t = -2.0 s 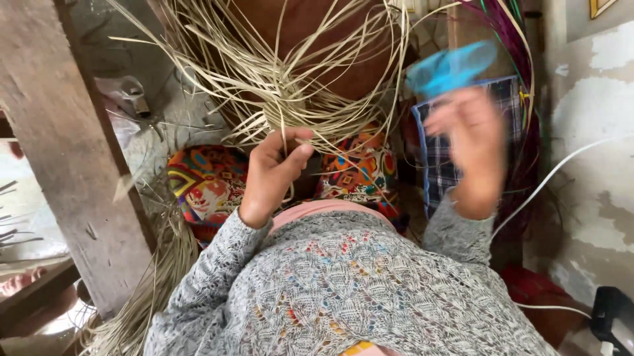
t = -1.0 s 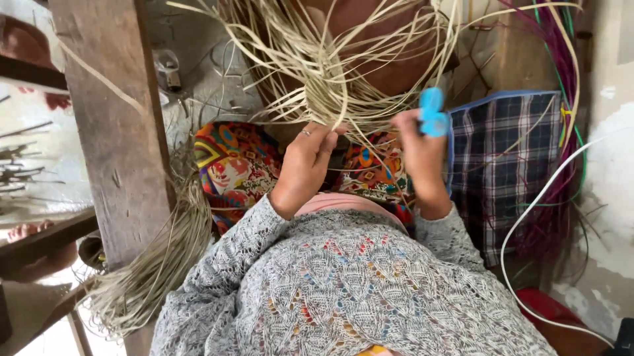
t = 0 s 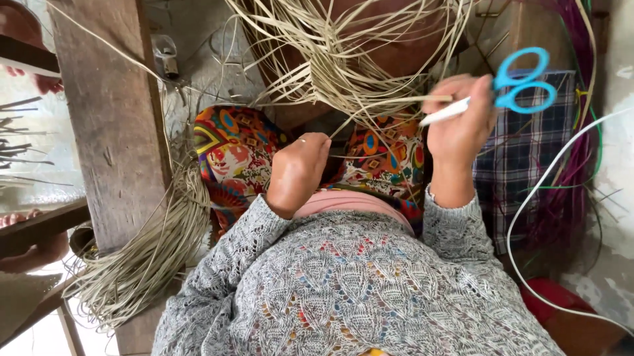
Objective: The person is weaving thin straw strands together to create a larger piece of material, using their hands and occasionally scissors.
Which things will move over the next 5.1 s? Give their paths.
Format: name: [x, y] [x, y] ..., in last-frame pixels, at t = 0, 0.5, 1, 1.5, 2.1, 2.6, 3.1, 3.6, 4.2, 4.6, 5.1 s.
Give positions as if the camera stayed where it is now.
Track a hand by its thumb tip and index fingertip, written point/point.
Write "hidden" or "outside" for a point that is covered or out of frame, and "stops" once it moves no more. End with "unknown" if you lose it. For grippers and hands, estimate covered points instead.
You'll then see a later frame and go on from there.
blue-handled scissors: [500, 93] [468, 145] [363, 121] [477, 55] [350, 121] [426, 154] [403, 117] [522, 41] [406, 73] [359, 131] [345, 119]
single straw strand: [352, 119] [350, 137] [350, 164] [370, 154] [343, 161] [343, 137] [356, 145] [348, 129] [355, 147] [343, 150] [249, 180]
left hand: [328, 143]/[328, 147] [326, 152]/[332, 161] [351, 172]/[344, 180] [328, 192]/[331, 198] [342, 167]/[335, 181] [322, 153]/[329, 164] [338, 163]/[344, 174] [320, 167]/[316, 175] [342, 168]/[326, 188] [339, 156]/[332, 166] [332, 161]/[327, 171]
right hand: [482, 82]/[447, 103] [396, 150]/[385, 149] [344, 130]/[367, 144] [449, 58]/[448, 77] [333, 124]/[352, 135] [401, 156]/[354, 137] [385, 98]/[394, 109] [510, 27]/[475, 57] [382, 73]/[399, 74] [335, 135]/[352, 135] [325, 127]/[345, 140]

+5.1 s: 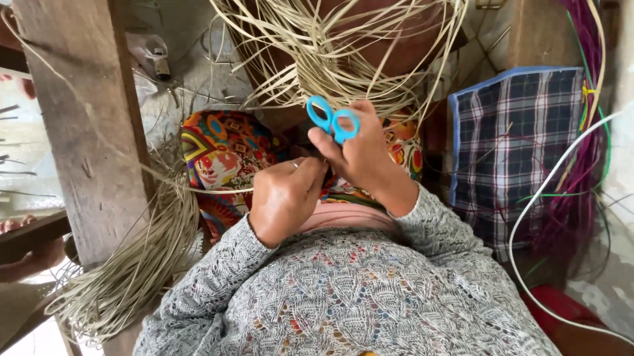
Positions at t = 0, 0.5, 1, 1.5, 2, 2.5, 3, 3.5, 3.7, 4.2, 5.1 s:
blue-handled scissors: [334, 125] [351, 98] [396, 102] [386, 63] [353, 185] [386, 106] [479, 31] [304, 150] [375, 79] [322, 169] [546, 76]
single straw strand: [233, 191] [323, 161] [320, 156] [330, 164] [394, 84] [327, 154] [332, 178] [304, 193] [319, 174] [414, 116] [371, 113]
left hand: [321, 169]/[317, 179] [304, 185]/[307, 200] [297, 185]/[294, 199] [302, 200]/[298, 220] [308, 165]/[318, 178] [303, 182]/[311, 194] [268, 228]/[271, 242] [290, 205]/[293, 212] [284, 218]/[278, 231] [277, 175]/[278, 182] [296, 153]/[299, 149]
right hand: [312, 134]/[334, 146] [329, 104]/[351, 121] [368, 100]/[363, 100] [366, 64]/[371, 82] [320, 175]/[319, 161] [355, 97]/[364, 107] [453, 30]/[446, 53] [290, 158]/[311, 162] [356, 85]/[367, 108] [324, 161]/[322, 165] [621, 22]/[585, 27]

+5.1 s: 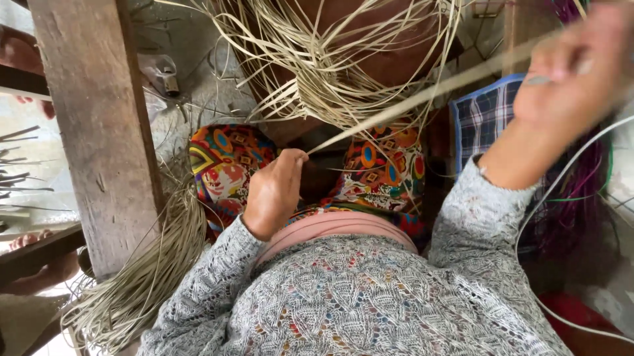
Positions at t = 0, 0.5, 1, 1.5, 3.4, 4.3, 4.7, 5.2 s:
blue-handled scissors: [543, 79] [381, 114] [318, 152] [310, 121] [408, 111] [329, 106] [425, 46] [330, 127]
single straw strand: [371, 121] [320, 130] [460, 95] [311, 167] [338, 156] [314, 165] [269, 123] [452, 63]
left hand: [300, 162]/[303, 158] [297, 152]/[296, 160] [307, 170]/[305, 168] [302, 179]/[307, 187] [305, 186]/[312, 202] [299, 192]/[298, 193] [185, 171]/[194, 159] [324, 167]/[322, 164]
right hand: [613, 25]/[578, 31] [370, 115]/[366, 143] [298, 150]/[318, 158] [301, 127]/[324, 138] [383, 100]/[382, 99] [311, 108]/[329, 125] [404, 46]/[408, 79] [316, 129]/[334, 145]

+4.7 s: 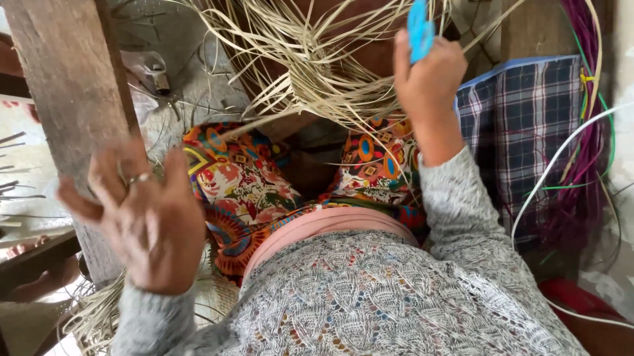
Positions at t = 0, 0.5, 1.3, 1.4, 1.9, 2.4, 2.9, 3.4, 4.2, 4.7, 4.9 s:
blue-handled scissors: [420, 36] [325, 123] [452, 27] [478, 28] [363, 190] [395, 117] [473, 33] [295, 153] [370, 71] [434, 132] [381, 117]
single straw strand: [263, 121] [448, 52] [324, 160] [307, 158] [323, 174] [327, 161] [281, 155] [198, 196] [309, 142] [322, 111] [332, 123]
left hand: [178, 174]/[187, 162] [320, 164]/[319, 161] [256, 228]/[259, 234] [249, 213]/[251, 226] [315, 178]/[319, 187] [287, 206]/[294, 216] [246, 208]/[248, 213] [292, 185]/[288, 192] [281, 165]/[276, 138] [307, 134]/[310, 133] [320, 137]/[321, 132]
right hand: [398, 36]/[404, 70] [310, 126]/[330, 141] [432, 27]/[428, 62] [458, 24]/[439, 57] [324, 178]/[325, 166] [379, 92]/[369, 108] [446, 26]/[423, 43] [278, 155]/[301, 163] [353, 74]/[374, 107] [400, 111]/[376, 106] [341, 125]/[340, 127]

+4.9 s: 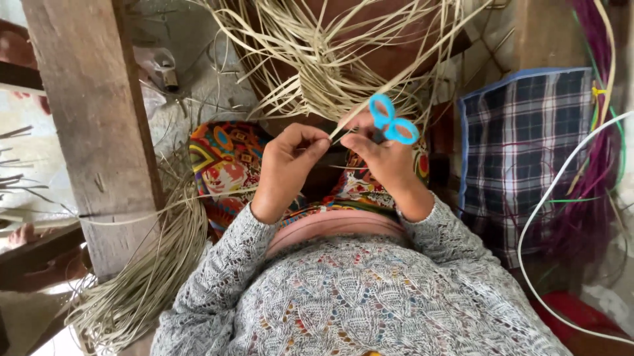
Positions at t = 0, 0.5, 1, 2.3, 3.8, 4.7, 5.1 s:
blue-handled scissors: [388, 125] [428, 103] [475, 95] [477, 84] [349, 81] [318, 130] [304, 141]
single straw strand: [339, 129] [316, 123] [290, 145] hidden [309, 168] [312, 193] [305, 195]
left hand: [326, 141]/[327, 137] [292, 136]/[295, 140] [176, 128]/[186, 134] [73, 208]/[51, 199] [276, 212]/[277, 215] [287, 207]/[291, 209] [288, 215]/[290, 218]
right hand: [348, 132]/[346, 133] [398, 119]/[392, 125] [449, 91]/[447, 101] [474, 88]/[482, 89] [346, 88]/[351, 108] [321, 146]/[330, 184] [300, 163]/[330, 171]

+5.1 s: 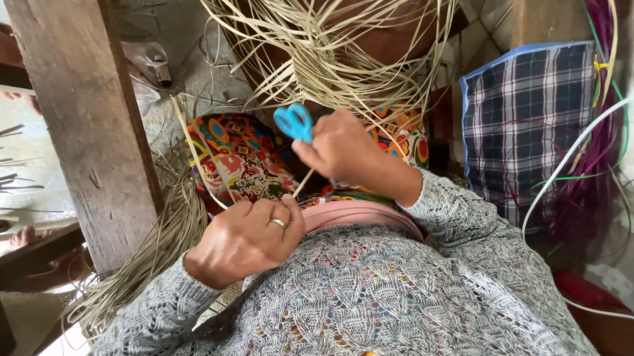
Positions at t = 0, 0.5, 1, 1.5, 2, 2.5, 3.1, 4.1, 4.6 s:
blue-handled scissors: [300, 129] [440, 29] [417, 117] [383, 116] [370, 129] [503, 51] [327, 133] [296, 158] [397, 68]
single straw strand: [303, 183] [326, 148] [298, 141] [319, 154] [308, 111] [244, 108] [217, 194] [201, 189] [305, 157]
left hand: [286, 204]/[289, 206] [239, 211]/[235, 231] [270, 173]/[278, 172] [303, 187]/[306, 166] [301, 126]/[303, 126] [273, 131]/[276, 129] [308, 156]/[307, 154] [288, 195]/[297, 196] [229, 201]/[231, 205]
right hand: [297, 150]/[328, 159] [423, 35]/[424, 69] [369, 123]/[369, 128] [338, 134]/[336, 139] [323, 149]/[333, 156] [465, 67]/[483, 56] [311, 127]/[326, 133] [284, 173]/[314, 193] [383, 72]/[385, 102]

